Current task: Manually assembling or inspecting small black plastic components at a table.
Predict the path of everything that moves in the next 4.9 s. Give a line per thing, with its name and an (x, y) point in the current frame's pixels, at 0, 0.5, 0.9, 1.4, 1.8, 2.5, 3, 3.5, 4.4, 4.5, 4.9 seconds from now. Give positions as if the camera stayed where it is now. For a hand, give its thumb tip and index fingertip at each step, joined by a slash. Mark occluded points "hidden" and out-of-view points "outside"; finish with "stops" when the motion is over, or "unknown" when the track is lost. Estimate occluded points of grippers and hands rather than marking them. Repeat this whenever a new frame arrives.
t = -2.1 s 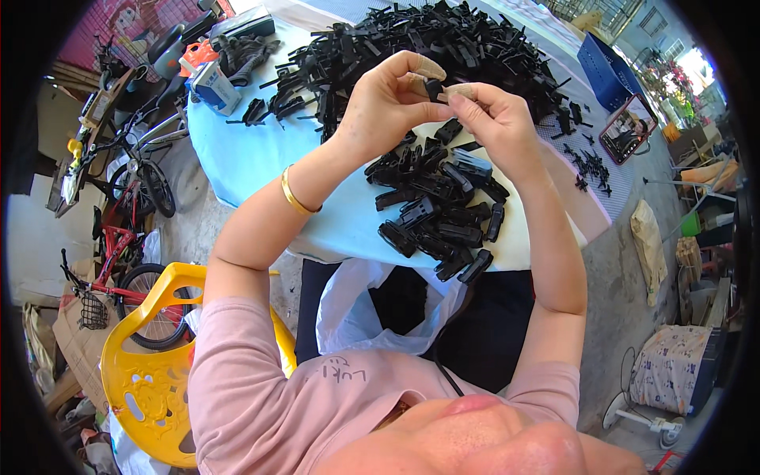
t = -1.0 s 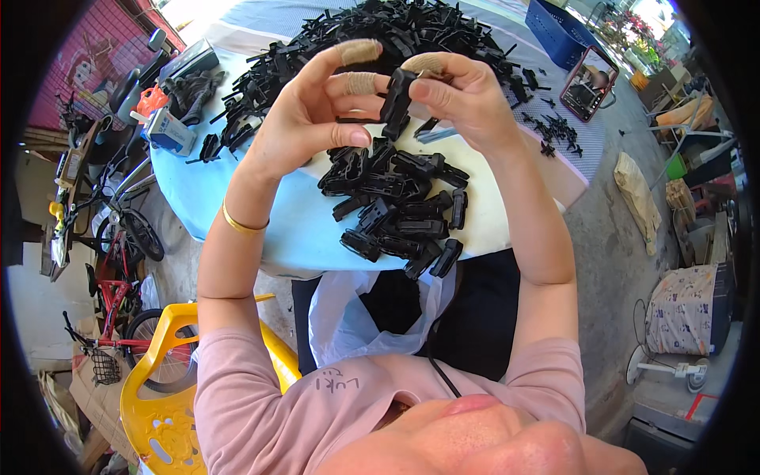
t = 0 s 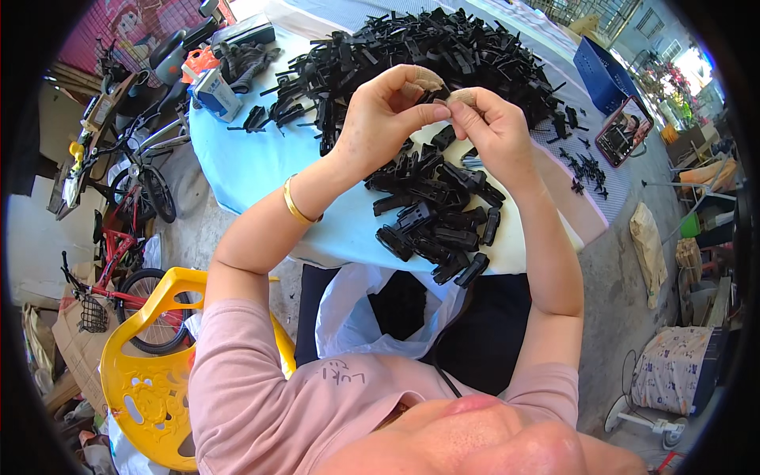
black plastic component: (436, 96) (433, 99) (429, 110) (449, 167) hidden hidden hidden hidden hidden hidden hidden
black plastic component: hidden hidden hidden hidden (439, 96) (426, 95) (429, 95) (460, 113) (437, 94) (437, 95) (432, 105)
small metal trimming tool: hidden hidden hidden (511, 122) (451, 119) hidden hidden hidden hidden hidden hidden
left hand: (446, 113)/(437, 90) (442, 112)/(437, 94) (443, 118)/(442, 98) (460, 183)/(466, 159) (444, 133)/(443, 71) (440, 114)/(435, 87) (445, 113)/(437, 82) (438, 150)/(449, 59) (440, 112)/(436, 88) (441, 114)/(440, 88) (439, 113)/(436, 96)
right hand: (452, 104)/(445, 107) (452, 105)/(442, 111) (456, 109)/(449, 112) (526, 122)/(520, 117) (444, 127)/(439, 119) (448, 103)/(436, 101) (452, 98)/(442, 96) (467, 97)/(459, 82) (455, 103)/(449, 106) (454, 105)/(448, 108) (451, 106)/(445, 114)

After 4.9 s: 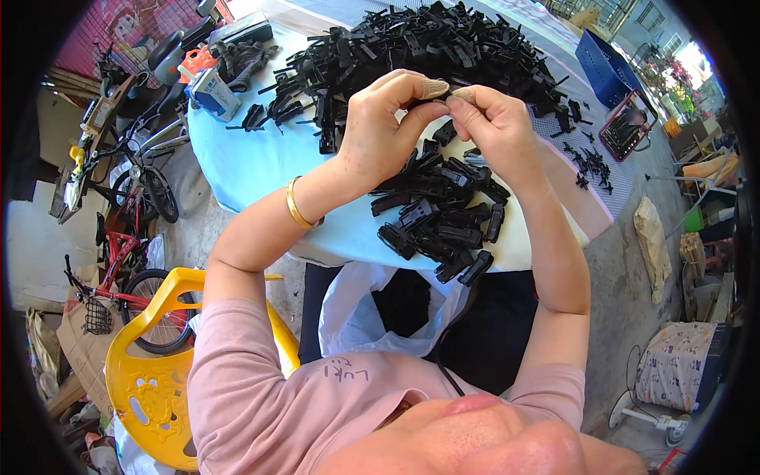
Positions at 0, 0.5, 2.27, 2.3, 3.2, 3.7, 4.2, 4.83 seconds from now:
black plastic component: hidden hidden (458, 114) (457, 114) (440, 85) (427, 70) (443, 106) (426, 92)
small metal trimming tool: hidden hidden (491, 104) (491, 104) (443, 95) (461, 87) (463, 95) (463, 96)
left hand: (440, 108)/(436, 91) (444, 108)/(441, 87) (440, 124)/(451, 97) (441, 123)/(451, 98) (432, 103)/(436, 78) (416, 78)/(421, 52) (438, 107)/(452, 79) (441, 107)/(438, 77)
right hand: (451, 100)/(446, 109) (451, 99)/(448, 106) (476, 114)/(460, 89) (470, 117)/(455, 88) (453, 97)/(446, 102) (444, 100)/(446, 90) (444, 102)/(454, 92) (445, 97)/(435, 101)

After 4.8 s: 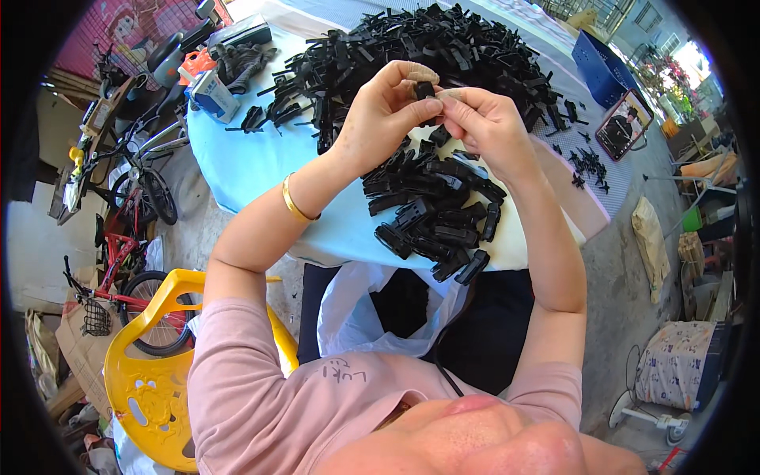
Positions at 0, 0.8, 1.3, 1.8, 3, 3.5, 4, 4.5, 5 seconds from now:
black plastic component: (424, 93) (438, 122) (444, 170) hidden hidden hidden hidden hidden hidden
black plastic component: hidden hidden hidden (413, 74) (422, 99) (437, 113) (442, 115) (435, 90) (438, 98)
small metal trimming tool: (461, 97) (462, 99) (466, 95) hidden hidden hidden (467, 100) (442, 98) (458, 95)
left hand: (439, 107)/(435, 79) (432, 128)/(453, 116) (448, 173)/(475, 162) (404, 62)/(429, 48) (435, 112)/(442, 85) (441, 135)/(449, 72) (440, 122)/(443, 113) (435, 108)/(437, 83) (444, 114)/(447, 87)
right hand: (443, 98)/(432, 102) (476, 109)/(465, 94) (472, 103)/(469, 98) (443, 119)/(434, 106) (443, 105)/(430, 103) (443, 109)/(445, 95) (457, 110)/(448, 94) (451, 98)/(446, 103) (475, 85)/(465, 92)

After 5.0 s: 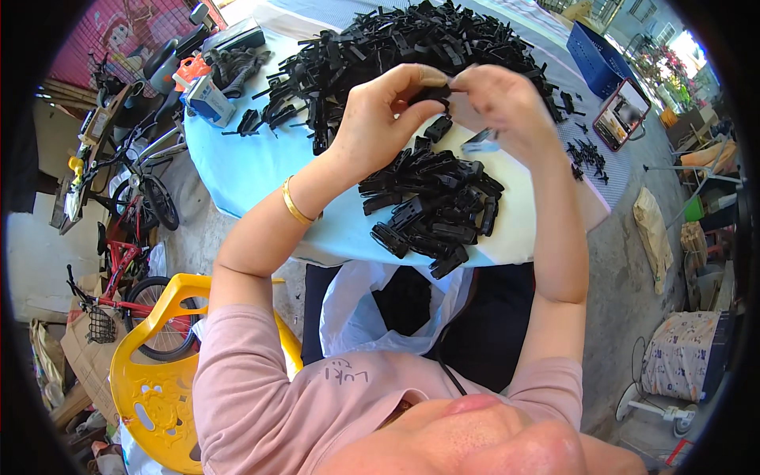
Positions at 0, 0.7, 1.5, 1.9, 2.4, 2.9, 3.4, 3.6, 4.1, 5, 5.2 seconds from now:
black plastic component: hidden (445, 77) (425, 87) (420, 93) (397, 68) (438, 107) (423, 88) (418, 94) (444, 160) hidden hidden
small metal trimming tool: (452, 90) (473, 86) (433, 93) (443, 89) (457, 83) (456, 91) (498, 82) (510, 80) (533, 76) (452, 95) (449, 91)
left hand: (438, 109)/(441, 82) (408, 67)/(426, 80) (432, 107)/(423, 65) (430, 104)/(427, 84) (389, 56)/(409, 43) (441, 113)/(450, 82) (436, 105)/(433, 74) (427, 105)/(426, 81) (455, 175)/(476, 125) (435, 109)/(433, 60) (425, 103)/(426, 69)
right hand: (469, 79)/(459, 87) (464, 101)/(466, 91) (443, 91)/(437, 98) (437, 95)/(431, 102) (440, 99)/(443, 83) (439, 102)/(452, 87) (442, 93)/(433, 97) (437, 94)/(428, 98) (524, 81)/(532, 68) (432, 103)/(433, 101) (440, 101)/(437, 95)

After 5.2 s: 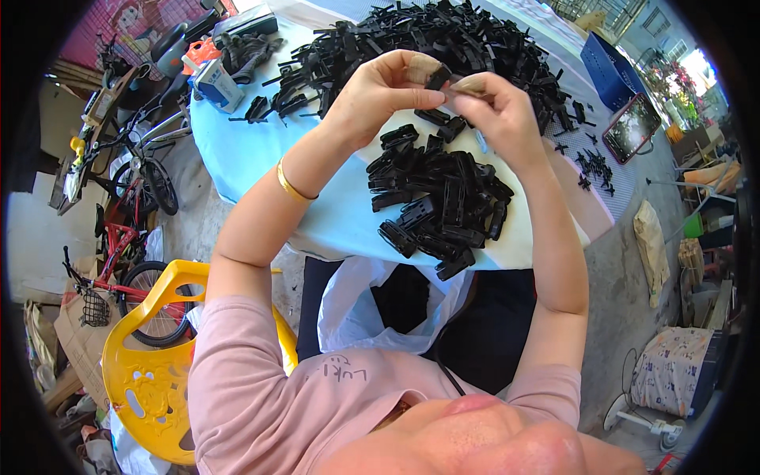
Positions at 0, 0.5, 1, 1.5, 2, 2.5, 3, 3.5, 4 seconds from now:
black plastic component: (437, 78) (441, 81) (432, 93) (424, 71) (451, 101) (432, 81) (438, 85) (450, 152) hidden
small metal trimming tool: (464, 91) (467, 90) (470, 88) (472, 86) (463, 91) (472, 93) (479, 94) (485, 96) (473, 101)
left hand: (439, 102)/(442, 69) (444, 98)/(444, 69) (440, 100)/(441, 82) (419, 62)/(432, 55) (454, 118)/(465, 80) (446, 101)/(447, 70) (440, 100)/(450, 74) (448, 168)/(480, 134) (451, 112)/(455, 102)
right hand: (454, 101)/(452, 95) (453, 90)/(447, 100) (449, 92)/(442, 104) (455, 97)/(457, 87) (446, 98)/(454, 90) (453, 91)/(441, 93) (489, 77)/(478, 76) (488, 100)/(485, 93) (465, 110)/(478, 111)

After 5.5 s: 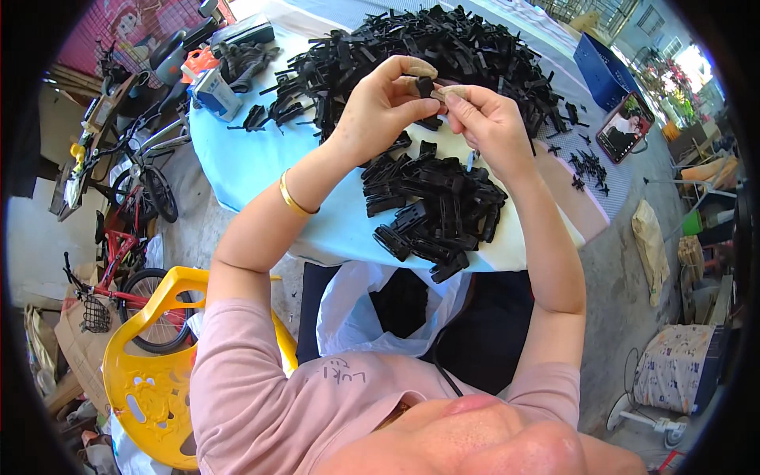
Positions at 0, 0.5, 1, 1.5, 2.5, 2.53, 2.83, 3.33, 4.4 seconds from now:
black plastic component: (425, 88) (419, 99) (443, 119) (439, 120) (428, 104) (430, 101) (451, 137) hidden hidden
black plastic component: hidden hidden hidden hidden hidden hidden hidden (449, 107) (429, 92)
small metal trimming tool: (439, 95) hidden hidden hidden hidden hidden (500, 105) (496, 90) (440, 100)
left hand: (434, 106)/(431, 76) (429, 106)/(426, 90) (439, 135)/(439, 70) (443, 135)/(439, 119) (436, 107)/(437, 89) (437, 107)/(438, 88) (451, 153)/(458, 124) (440, 117)/(436, 65) (440, 112)/(439, 79)
right hand: (448, 98)/(436, 96) (438, 103)/(424, 105) (444, 106)/(446, 97) (452, 108)/(439, 96) (447, 102)/(440, 113) (448, 101)/(442, 112) (490, 111)/(491, 103) (488, 102)/(488, 89) (449, 102)/(438, 101)

